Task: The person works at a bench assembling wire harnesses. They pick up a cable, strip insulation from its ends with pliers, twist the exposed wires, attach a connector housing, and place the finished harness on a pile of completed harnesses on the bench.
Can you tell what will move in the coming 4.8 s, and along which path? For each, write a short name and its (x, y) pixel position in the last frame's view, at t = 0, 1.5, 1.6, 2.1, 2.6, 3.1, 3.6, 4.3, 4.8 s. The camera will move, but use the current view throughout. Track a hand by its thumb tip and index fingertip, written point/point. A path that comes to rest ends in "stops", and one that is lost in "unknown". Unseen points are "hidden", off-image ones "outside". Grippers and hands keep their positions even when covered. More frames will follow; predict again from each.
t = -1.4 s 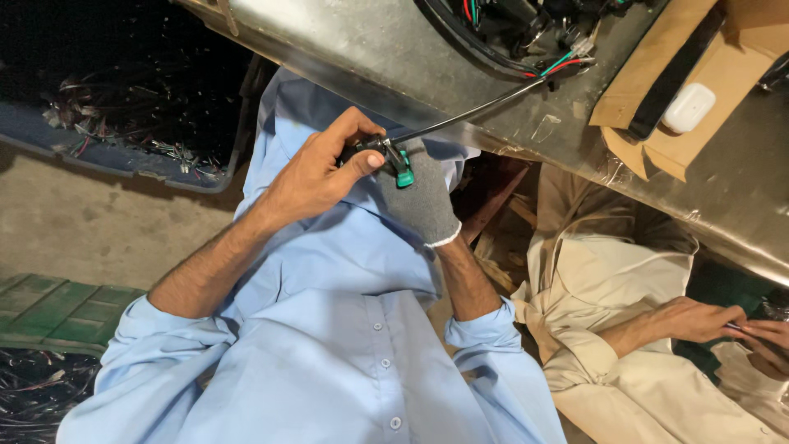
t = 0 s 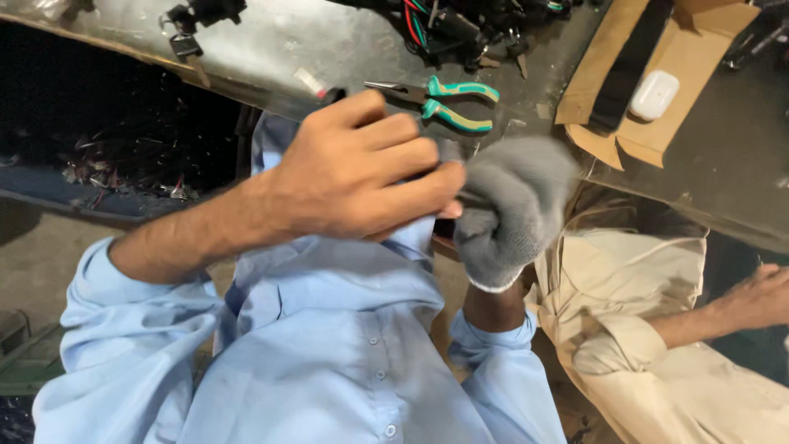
green-handled needle-nose pliers: (438, 101) (438, 101) (438, 101) (438, 101) (438, 101) (390, 184) (390, 182) (383, 189) (378, 179)
black ignition switch wire harness: (466, 197) (461, 147) (462, 153) (453, 153) (457, 125) (426, 132) (426, 140) (422, 121) (421, 120)
left hand: (446, 201)/(443, 168) (366, 193)/(370, 175) (368, 194)/(378, 175) (381, 193)/(390, 172) (378, 176)/(375, 129) (363, 192)/(352, 155) (357, 188)/(352, 161) (361, 172)/(351, 141) (344, 162)/(347, 137)
right hand: (453, 192)/(472, 176) (373, 193)/(380, 169) (377, 194)/(388, 176) (382, 190)/(395, 173) (390, 161)/(396, 149) (364, 184)/(376, 171) (363, 171)/(368, 153) (363, 194)/(378, 181) (356, 191)/(377, 171)

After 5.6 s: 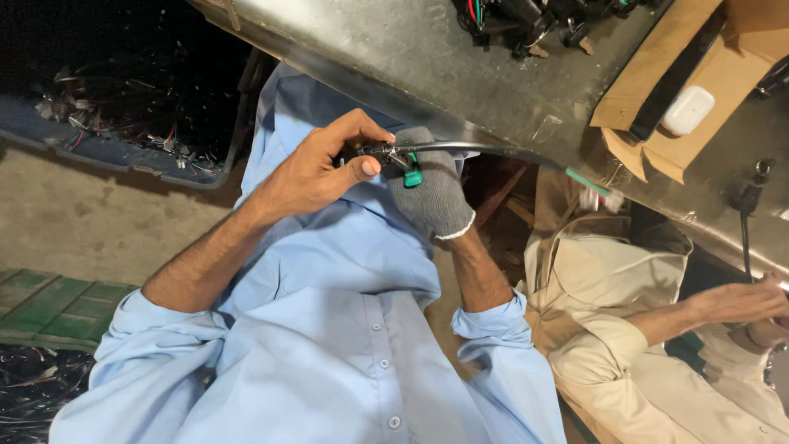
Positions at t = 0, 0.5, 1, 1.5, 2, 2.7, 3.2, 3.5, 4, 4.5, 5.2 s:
green-handled needle-nose pliers: (411, 173) (399, 161) (404, 163) (459, 92) (475, 78) stops
black ignition switch wire harness: (475, 147) (454, 109) (458, 112) (145, 96) hidden hidden hidden hidden hidden hidden hidden
black ignition switch wire harness: hidden hidden hidden hidden outside (378, 143) (424, 161) (419, 104) (499, 166) (498, 161) (476, 98)
left hand: (379, 165)/(385, 143) (385, 151)/(375, 111) (398, 150)/(387, 108) (227, 93)/(144, 61) outside (331, 150)/(319, 96) (409, 161)/(404, 145) (222, 72)/(262, 14) (378, 168)/(386, 152) (393, 175)/(406, 155) (389, 149)/(397, 129)
right hand: (388, 165)/(392, 144) (374, 157)/(392, 149) (383, 166)/(394, 153) (423, 104)/(459, 67) (447, 88)/(488, 69) (406, 158)/(401, 145) (417, 174)/(423, 137) (427, 150)/(418, 143) (404, 164)/(408, 145) (398, 178)/(414, 166) (419, 153)/(438, 131)

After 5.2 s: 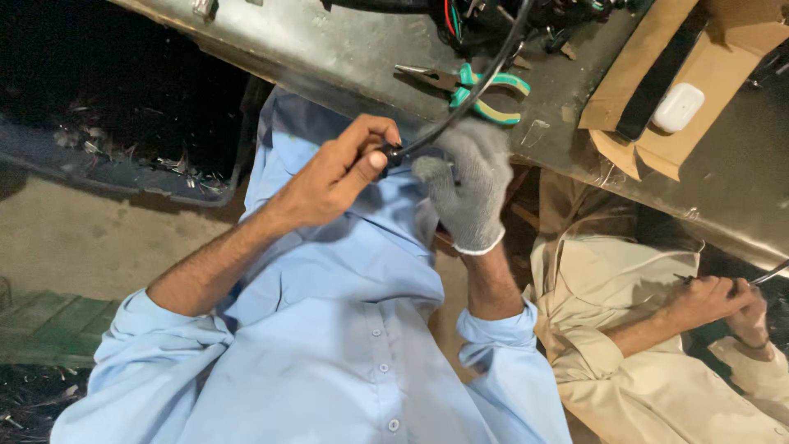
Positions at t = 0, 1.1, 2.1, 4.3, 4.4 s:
green-handled needle-nose pliers: (462, 88) (392, 175) (381, 175) (461, 92) (461, 92)
black ignition switch wire harness: (466, 106) (447, 121) (398, 89) hidden hidden
black ignition switch wire harness: hidden hidden hidden outside (551, 29)
left hand: (384, 159)/(392, 140) (362, 192)/(357, 166) (355, 165)/(341, 127) outside (486, 80)/(497, 55)
right hand: (413, 162)/(430, 140) (369, 173)/(377, 150) (359, 181)/(377, 166) (474, 101)/(550, 71) (476, 126)/(539, 97)

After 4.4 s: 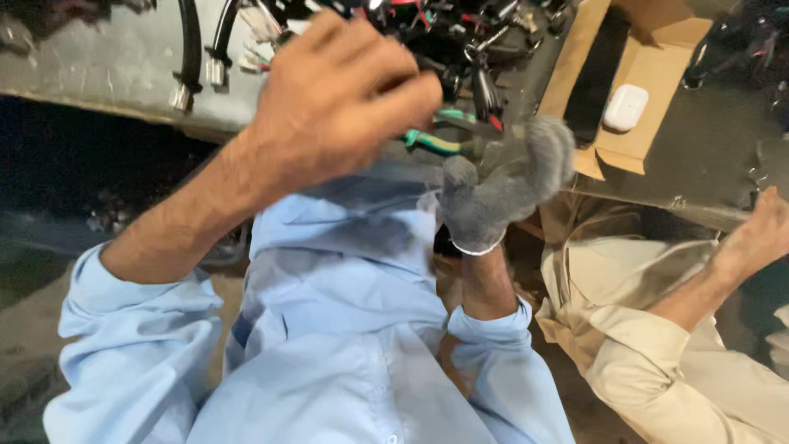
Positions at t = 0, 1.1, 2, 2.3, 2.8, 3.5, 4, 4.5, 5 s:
green-handled needle-nose pliers: (429, 133) (429, 133) (429, 133) (429, 133) (423, 142) (398, 210) (393, 221) (379, 211) (385, 216)
black ignition switch wire harness: (462, 68) (406, 141) (469, 180) (447, 172) (422, 150) (439, 178) (420, 152) (421, 153) (422, 169)
left hand: (421, 118)/(422, 96) (315, 204)/(308, 153) (375, 217)/(381, 200) (378, 217)/(386, 198) (351, 192)/(354, 167) (368, 227)/(366, 207) (365, 212)/(350, 181) (356, 195)/(354, 169) (357, 201)/(360, 191)
right hand: (427, 157)/(479, 122) (394, 190)/(384, 188) (387, 210)/(388, 201) (382, 205)/(391, 190) (421, 164)/(436, 131) (382, 214)/(391, 199) (376, 229)/(388, 212) (361, 215)/(381, 202) (351, 213)/(358, 203)

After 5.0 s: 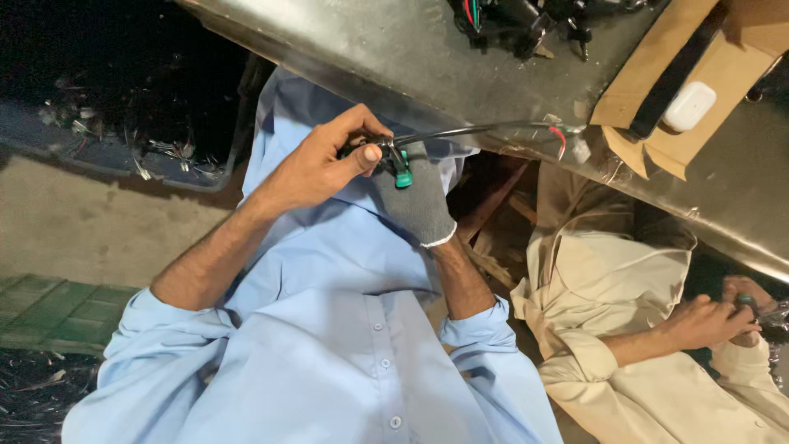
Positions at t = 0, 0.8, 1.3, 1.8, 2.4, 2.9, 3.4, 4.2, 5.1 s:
green-handled needle-nose pliers: (402, 173) (471, 102) (478, 83) (486, 80) (486, 80) (486, 80) (486, 80) (486, 80) (474, 124)
black ignition switch wire harness: (459, 131) (129, 105) hidden hidden hidden hidden hidden hidden hidden
black ignition switch wire harness: hidden hidden hidden (678, 26) (400, 152) (382, 117) (433, 156) (447, 149) (457, 94)
left hand: (382, 152)/(383, 141) (227, 86)/(133, 56) unknown
right hand: (367, 162)/(376, 153) (454, 115)/(477, 74) (441, 77)/(483, 45) (562, 126)/(610, 71) (412, 171)/(406, 157) (406, 149)/(400, 140) (396, 157)/(400, 142) (387, 166)/(403, 152) (472, 109)/(496, 105)

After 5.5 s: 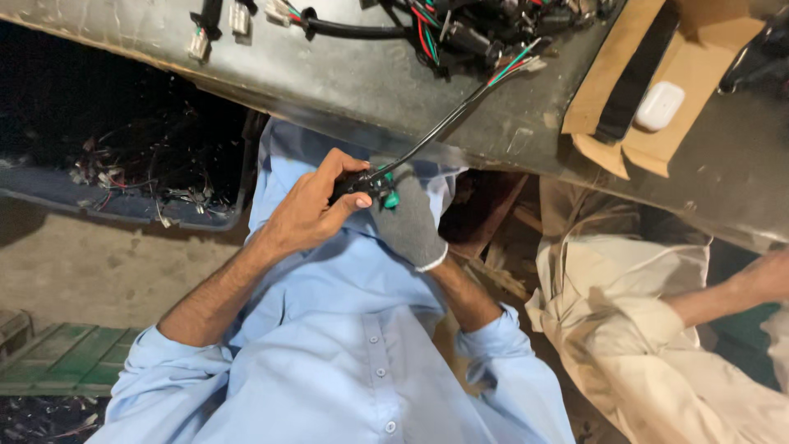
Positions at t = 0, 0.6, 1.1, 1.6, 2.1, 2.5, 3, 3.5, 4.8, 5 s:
green-handled needle-nose pliers: (388, 191) (395, 186) (391, 196) (384, 183) (392, 192) (382, 191) (449, 102) (456, 104) stops
black ignition switch wire harness: (438, 130) (436, 136) (425, 120) (428, 119) (429, 152) (417, 126) hidden hidden hidden hidden
left hand: (370, 197)/(361, 168) (366, 186)/(360, 160) (370, 185)/(355, 148) (370, 175)/(357, 136) (367, 177)/(368, 164) (359, 181)/(341, 153) (262, 79)/(205, 44) unknown
right hand: (363, 191)/(375, 170) (374, 190)/(384, 175) (371, 203)/(387, 189) (363, 181)/(382, 172) (364, 188)/(377, 173) (365, 196)/(377, 178) (417, 115)/(451, 76) (509, 122)/(559, 93) (391, 175)/(398, 156) (391, 175)/(394, 164)

